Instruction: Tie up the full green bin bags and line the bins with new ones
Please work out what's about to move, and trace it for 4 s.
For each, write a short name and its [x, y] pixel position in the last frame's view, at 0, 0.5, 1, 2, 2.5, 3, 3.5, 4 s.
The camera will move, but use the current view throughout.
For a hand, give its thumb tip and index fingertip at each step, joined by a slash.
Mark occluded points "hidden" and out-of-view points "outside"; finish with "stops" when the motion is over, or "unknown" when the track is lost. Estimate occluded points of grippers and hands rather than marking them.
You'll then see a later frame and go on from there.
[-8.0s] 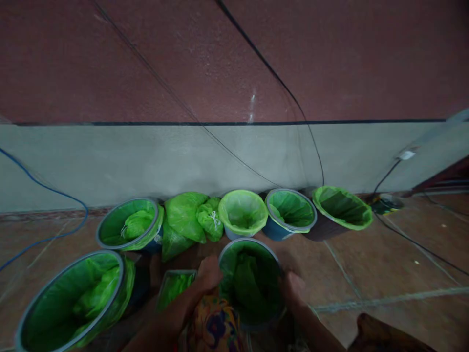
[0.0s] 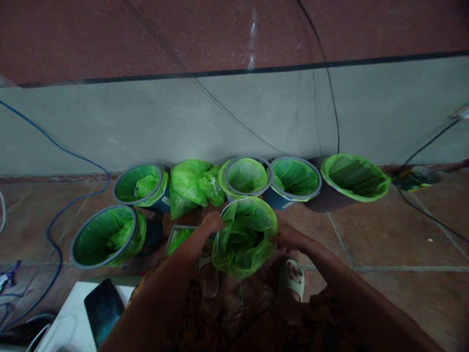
filled green drawstring bag: [244, 238] [243, 226] [246, 226] [245, 224] [245, 223] [250, 232] [250, 234] [255, 236]
left hand: [224, 225]/[222, 226] [213, 211]/[209, 216] [220, 205]/[221, 212] [217, 219]/[218, 224] [221, 213]/[221, 218] [243, 190]/[243, 187] [263, 194]/[266, 185] [264, 213]/[261, 221]
right hand: [269, 241]/[270, 241] [276, 224]/[276, 227] [279, 227]/[275, 223] [272, 221]/[271, 222] [272, 221]/[272, 221] [298, 197]/[287, 185] [254, 206]/[257, 208] [277, 188]/[273, 192]

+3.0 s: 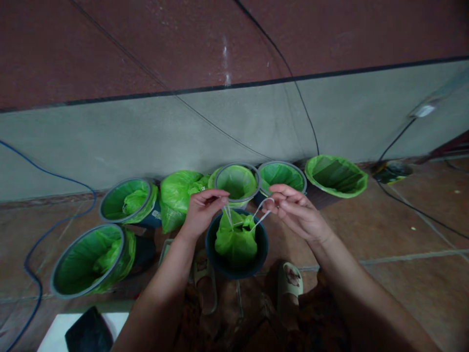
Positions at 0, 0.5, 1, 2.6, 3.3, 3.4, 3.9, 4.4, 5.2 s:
left hand: [226, 198]/[228, 196] [247, 200]/[250, 191] [252, 218]/[250, 227] [246, 222]/[252, 227] [245, 214]/[245, 219] [240, 214]/[239, 220] [241, 207]/[239, 215] [253, 217]/[252, 222] [242, 218]/[246, 217]
right hand: [277, 201]/[267, 190] [240, 213]/[243, 215] [259, 193]/[257, 198] [249, 221]/[249, 222] [252, 214]/[249, 217] [258, 214]/[255, 217] [254, 214]/[256, 222] [247, 207]/[248, 218] [250, 223]/[249, 224]

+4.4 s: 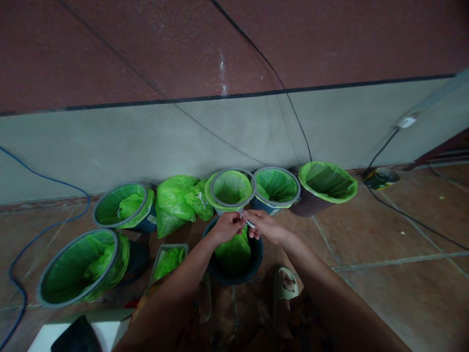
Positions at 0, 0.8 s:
left hand: [248, 223]/[247, 227] [237, 224]/[241, 222]
right hand: [242, 213]/[244, 223] [245, 228]/[244, 229]

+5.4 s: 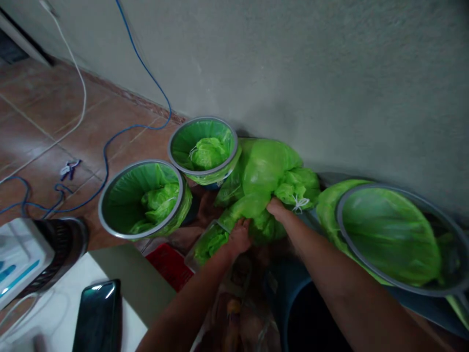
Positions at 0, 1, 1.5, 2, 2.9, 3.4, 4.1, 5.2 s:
empty green bin liner: hidden [219, 238] [305, 326] hidden hidden hidden hidden hidden
small tub of green bags: [211, 245] [210, 250] [204, 271] [185, 344] hidden hidden hidden hidden
left hand: [253, 240]/[253, 221] [225, 259]/[206, 246] unknown

